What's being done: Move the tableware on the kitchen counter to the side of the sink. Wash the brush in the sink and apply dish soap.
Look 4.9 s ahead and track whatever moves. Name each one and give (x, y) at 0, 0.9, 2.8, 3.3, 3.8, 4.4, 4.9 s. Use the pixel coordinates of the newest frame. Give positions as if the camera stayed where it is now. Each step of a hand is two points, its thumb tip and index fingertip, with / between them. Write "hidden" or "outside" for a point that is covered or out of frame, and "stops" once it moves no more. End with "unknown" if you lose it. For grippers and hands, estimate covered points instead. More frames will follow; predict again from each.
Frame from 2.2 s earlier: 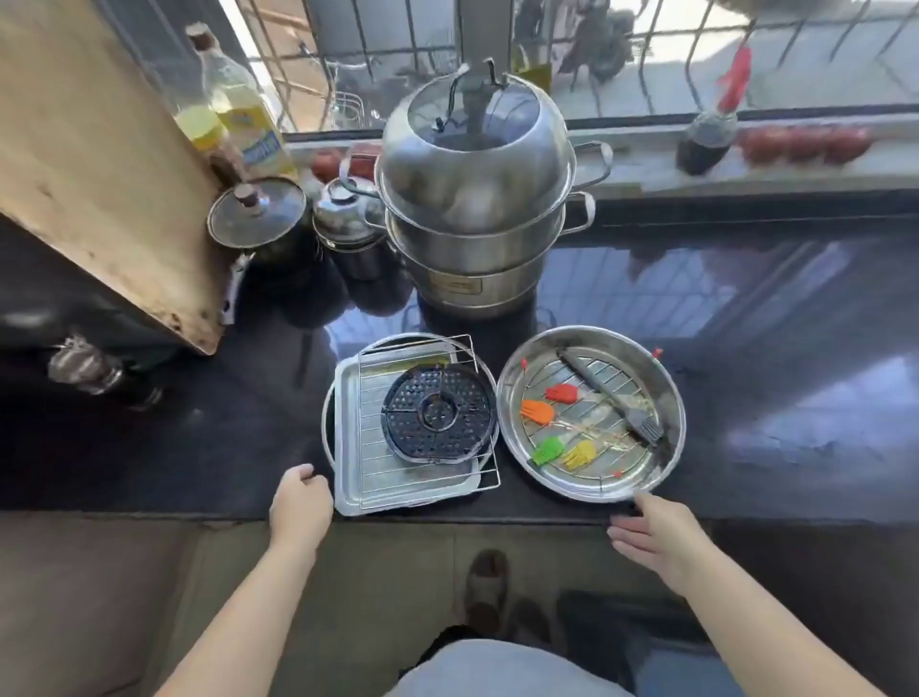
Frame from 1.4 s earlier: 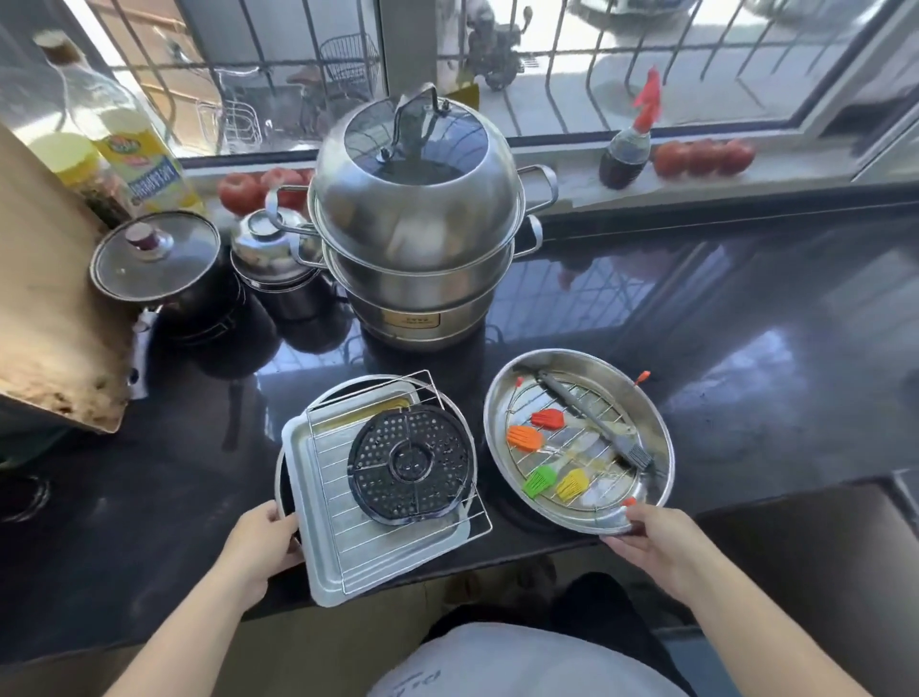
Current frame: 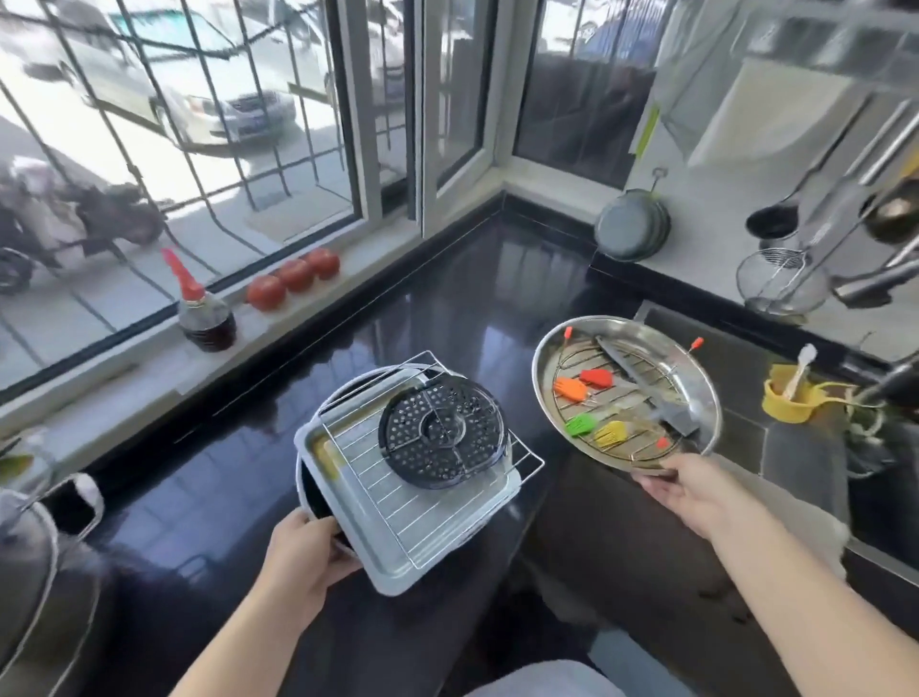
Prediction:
round steel pan with colorful basting brushes: (626, 394) (585, 303) (566, 304) stops
round stainless steel tray: (395, 460) (495, 380) (504, 360) stops
rectangular baking tray with wire rack: (409, 479) (509, 377) (522, 357) stops
black perforated round plate: (442, 430) (534, 352) (550, 348) stops
white cleaning brush: (798, 372) (798, 372) (798, 372) (771, 365) (708, 313) (827, 384) outside
left hand: (344, 532)/(356, 510) (477, 385)/(481, 374) (699, 333)/(701, 341) (699, 333)/(698, 344) (696, 333)/(706, 339) (835, 361)/(849, 377) outside
right hand: (659, 469)/(653, 459) (611, 323)/(605, 335) (816, 381)/(816, 385) (778, 378)/(776, 379) (711, 338)/(718, 360) (901, 407)/(883, 414) outside

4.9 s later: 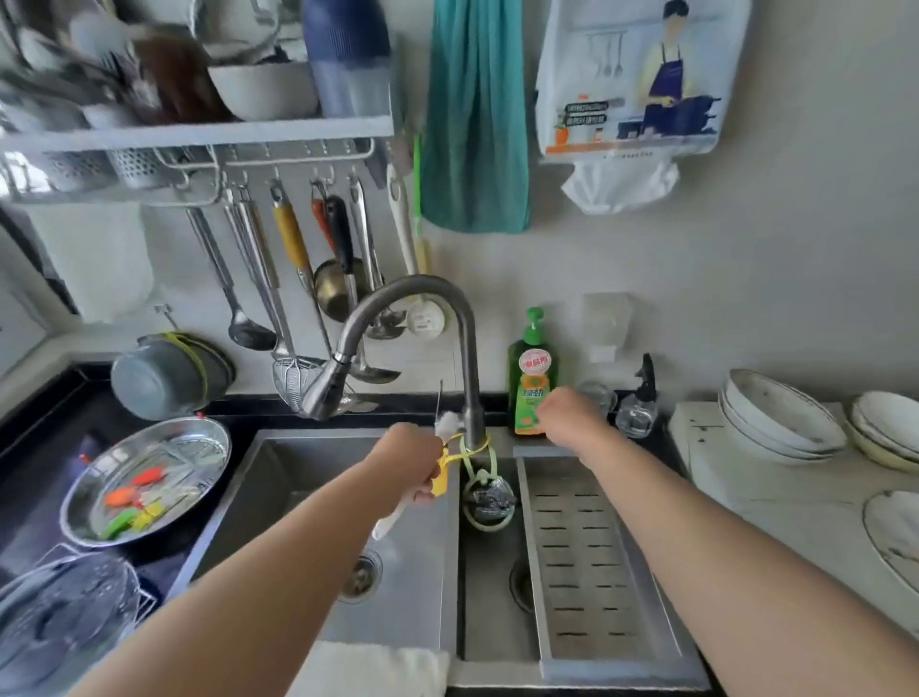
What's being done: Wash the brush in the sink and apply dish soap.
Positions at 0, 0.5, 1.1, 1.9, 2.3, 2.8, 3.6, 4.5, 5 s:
white cleaning brush: (416, 477) (483, 410) (517, 372) (518, 380) (516, 382) (485, 416) (296, 536) (307, 530) (273, 552)
left hand: (433, 449)/(438, 458) (488, 392)/(498, 399) (518, 355)/(532, 352) (521, 358)/(532, 357) (518, 359)/(526, 354) (489, 396)/(499, 397) (300, 511)/(313, 493) (310, 505)/(324, 486) (273, 521)/(283, 510)
right hand: (547, 412)/(547, 422) (566, 358)/(556, 370) (533, 308)/(529, 312) (534, 313)/(531, 317) (534, 313)/(529, 314) (550, 307)/(546, 312) (438, 401)/(443, 403) (435, 407)/(439, 404) (420, 419)/(422, 425)

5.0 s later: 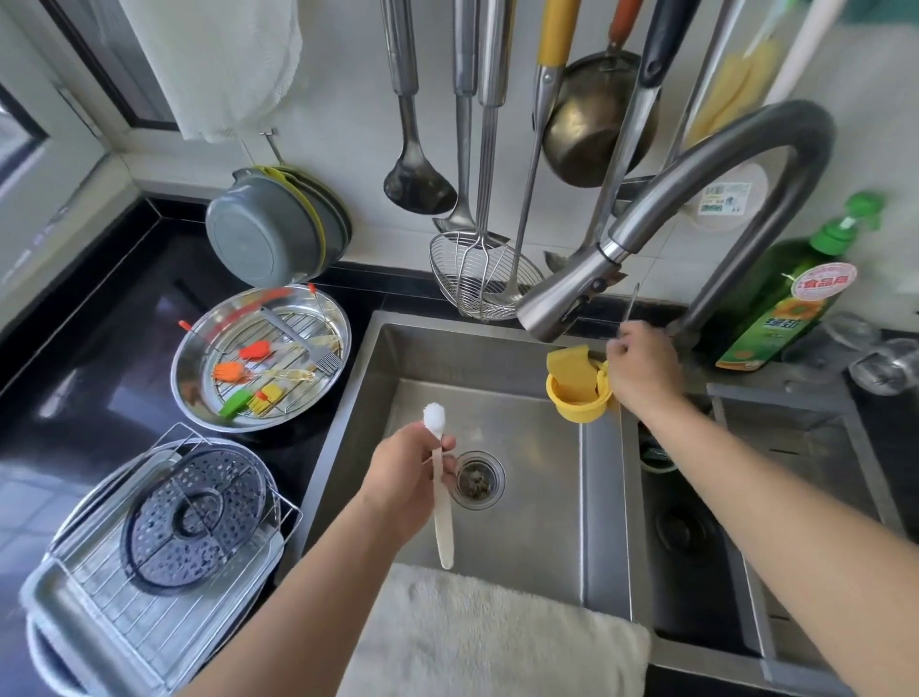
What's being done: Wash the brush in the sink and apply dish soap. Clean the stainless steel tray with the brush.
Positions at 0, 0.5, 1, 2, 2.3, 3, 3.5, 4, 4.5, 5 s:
rectangular baking tray with wire rack: (158, 568) (158, 568) (158, 568) (158, 568) (158, 568) (158, 568) (176, 569) (177, 576) (151, 537) (130, 436)
black perforated round plate: (197, 516) (197, 516) (197, 516) (197, 516) (197, 516) (197, 516) (196, 519) (171, 520) (158, 485) (156, 391)
white cleaning brush: (439, 486) (449, 482) (476, 479) (409, 473) (414, 466) (414, 468) (398, 479) (418, 475) (427, 474) (429, 479)
left hand: (437, 448)/(446, 434) (404, 400)/(419, 420) (434, 407)/(472, 437) (123, 564)/(123, 563) (126, 554)/(126, 557) (98, 575)/(126, 546) (130, 678)/(110, 688) outside/(105, 691) (70, 656)/(54, 639) (38, 521)/(38, 495)
right hand: (618, 338)/(614, 345) (465, 496)/(449, 519) (501, 517)/(483, 539) (434, 519)/(401, 483) (417, 488)/(403, 476) (412, 488)/(401, 476) (396, 500)/(385, 489) (415, 499)/(404, 486) (425, 497)/(413, 484) (428, 501)/(417, 490)

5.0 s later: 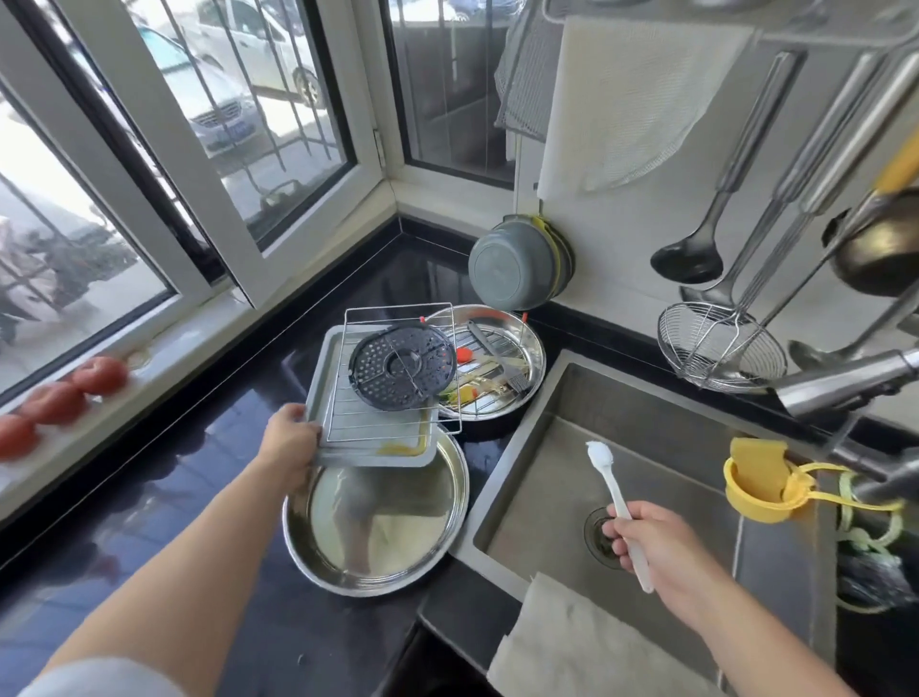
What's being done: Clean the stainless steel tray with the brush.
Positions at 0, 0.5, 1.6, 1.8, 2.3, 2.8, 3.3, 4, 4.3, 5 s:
round stainless steel tray: (376, 506) (376, 506) (376, 506) (376, 506) (379, 496) (488, 531) (634, 509) (640, 494) (640, 516) (619, 494)
rectangular baking tray with wire rack: (378, 394) (410, 367) (427, 355) stops
black perforated round plate: (402, 365) (451, 357) (493, 356) stops
white cleaning brush: (620, 513) (602, 495) (593, 498) (572, 496) (585, 531) (700, 535) (749, 560) (755, 543) (855, 556) (840, 426)
left hand: (314, 434)/(315, 415) (358, 371)/(362, 360) (389, 372)/(374, 376) (397, 452)/(405, 449) (329, 582)/(327, 579) (429, 575)/(426, 569) (595, 495)/(595, 493) (614, 456)/(619, 459) (610, 471)/(630, 481) (624, 426)/(632, 434)
right hand: (616, 533)/(606, 519) (599, 514)/(589, 500) (591, 514)/(578, 502) (573, 512)/(559, 501) (580, 549)/(570, 534) (693, 551)/(682, 533) (740, 574)/(736, 564) (775, 574)/(756, 573) (857, 576)/(841, 578) (842, 449)/(846, 448)

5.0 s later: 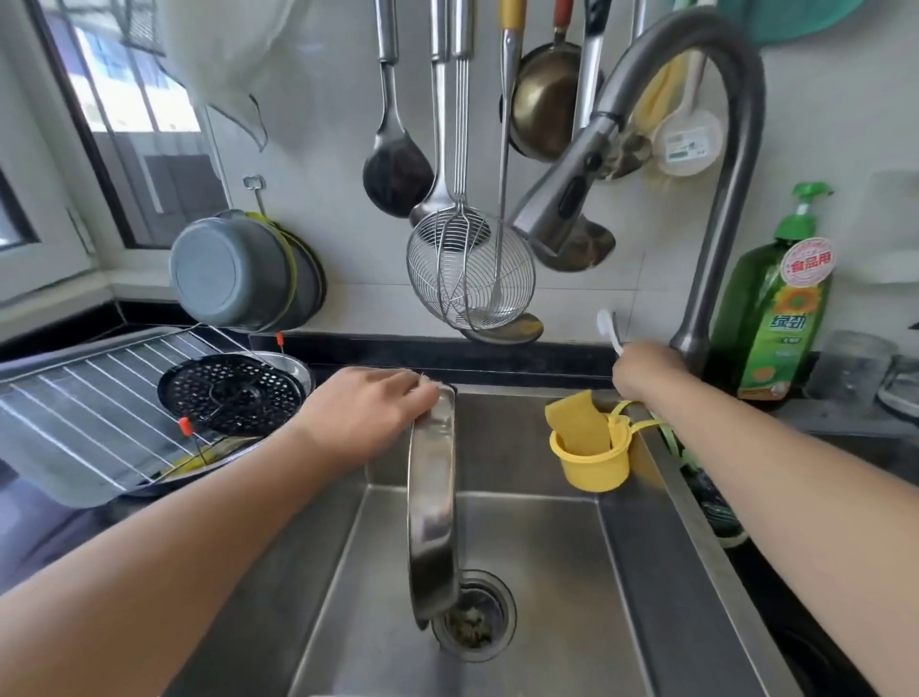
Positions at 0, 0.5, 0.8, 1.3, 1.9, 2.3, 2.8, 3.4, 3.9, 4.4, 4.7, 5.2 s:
round stainless steel tray: (432, 503) (432, 533) (417, 568) (440, 509) (473, 540) (493, 550) (481, 535) (489, 541) (470, 513) (463, 508) (459, 507) (482, 525)
white cleaning brush: (619, 348) (615, 345) (622, 331) (552, 428) (483, 461) (490, 451) (479, 477) (485, 506) (490, 499) (479, 507) (483, 526) (460, 448)
left hand: (409, 402)/(415, 402) (412, 430)/(427, 420) (380, 478)/(407, 458) (399, 418)/(408, 426) (455, 496)/(479, 463) (454, 508)/(472, 469) (425, 484)/(437, 470) (426, 504)/(451, 492) (406, 485)/(421, 484) (412, 468)/(429, 471) (403, 465)/(433, 473) (390, 444)/(463, 469)
right hand: (631, 367)/(636, 370) (634, 375)/(637, 374) (633, 369)/(636, 371) (560, 429)/(536, 430) (511, 462)/(466, 430) (525, 458)/(476, 424) (507, 500)/(465, 453) (509, 511)/(471, 487) (513, 505)/(478, 481) (503, 519)/(467, 494) (504, 531)/(465, 505) (479, 444)/(442, 438)

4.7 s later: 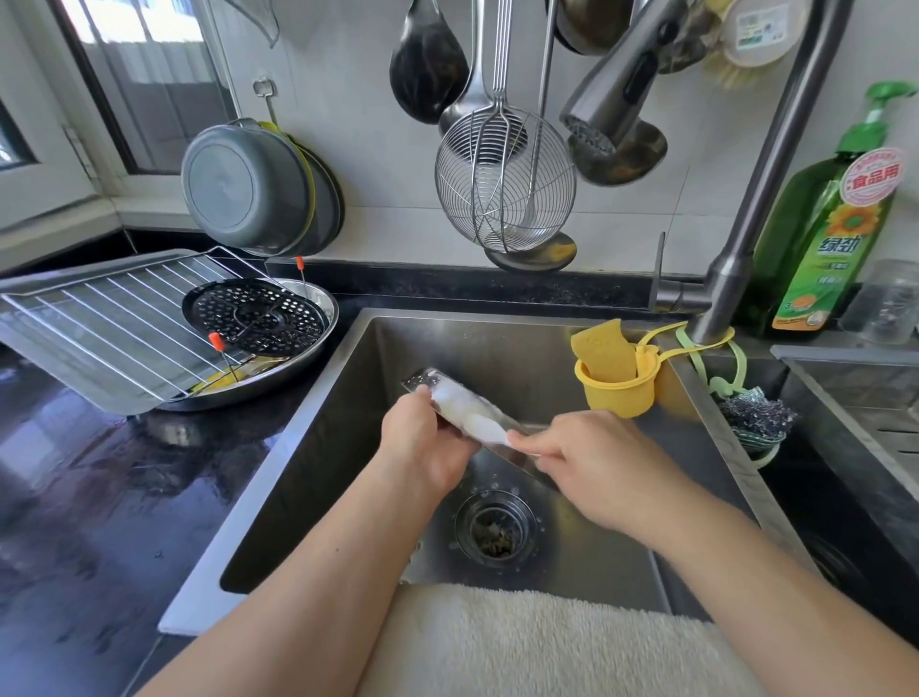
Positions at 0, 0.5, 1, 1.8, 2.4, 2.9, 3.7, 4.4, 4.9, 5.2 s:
round stainless steel tray: (485, 428) (510, 443) (521, 457) (507, 423) (505, 429) (498, 422) (498, 420) (478, 408) (484, 411) (490, 421)
white cleaning brush: (514, 441) (491, 368) (484, 391) (526, 430) (516, 429) (523, 440) (519, 424) (514, 423) stops
left hand: (432, 386)/(460, 396) (421, 363)/(493, 390) (410, 369)/(484, 398) (440, 373)/(485, 399) (454, 371)/(514, 407) (424, 369)/(470, 399) (457, 368)/(494, 387) (440, 362)/(471, 375) (436, 360)/(504, 398) (421, 356)/(467, 380)
right hand: (535, 447)/(497, 422) (512, 363)/(473, 358) (501, 385)/(478, 393) (557, 438)/(514, 413) (538, 435)/(492, 406) (551, 447)/(503, 422) (542, 434)/(501, 406) (537, 441)/(498, 409) stops

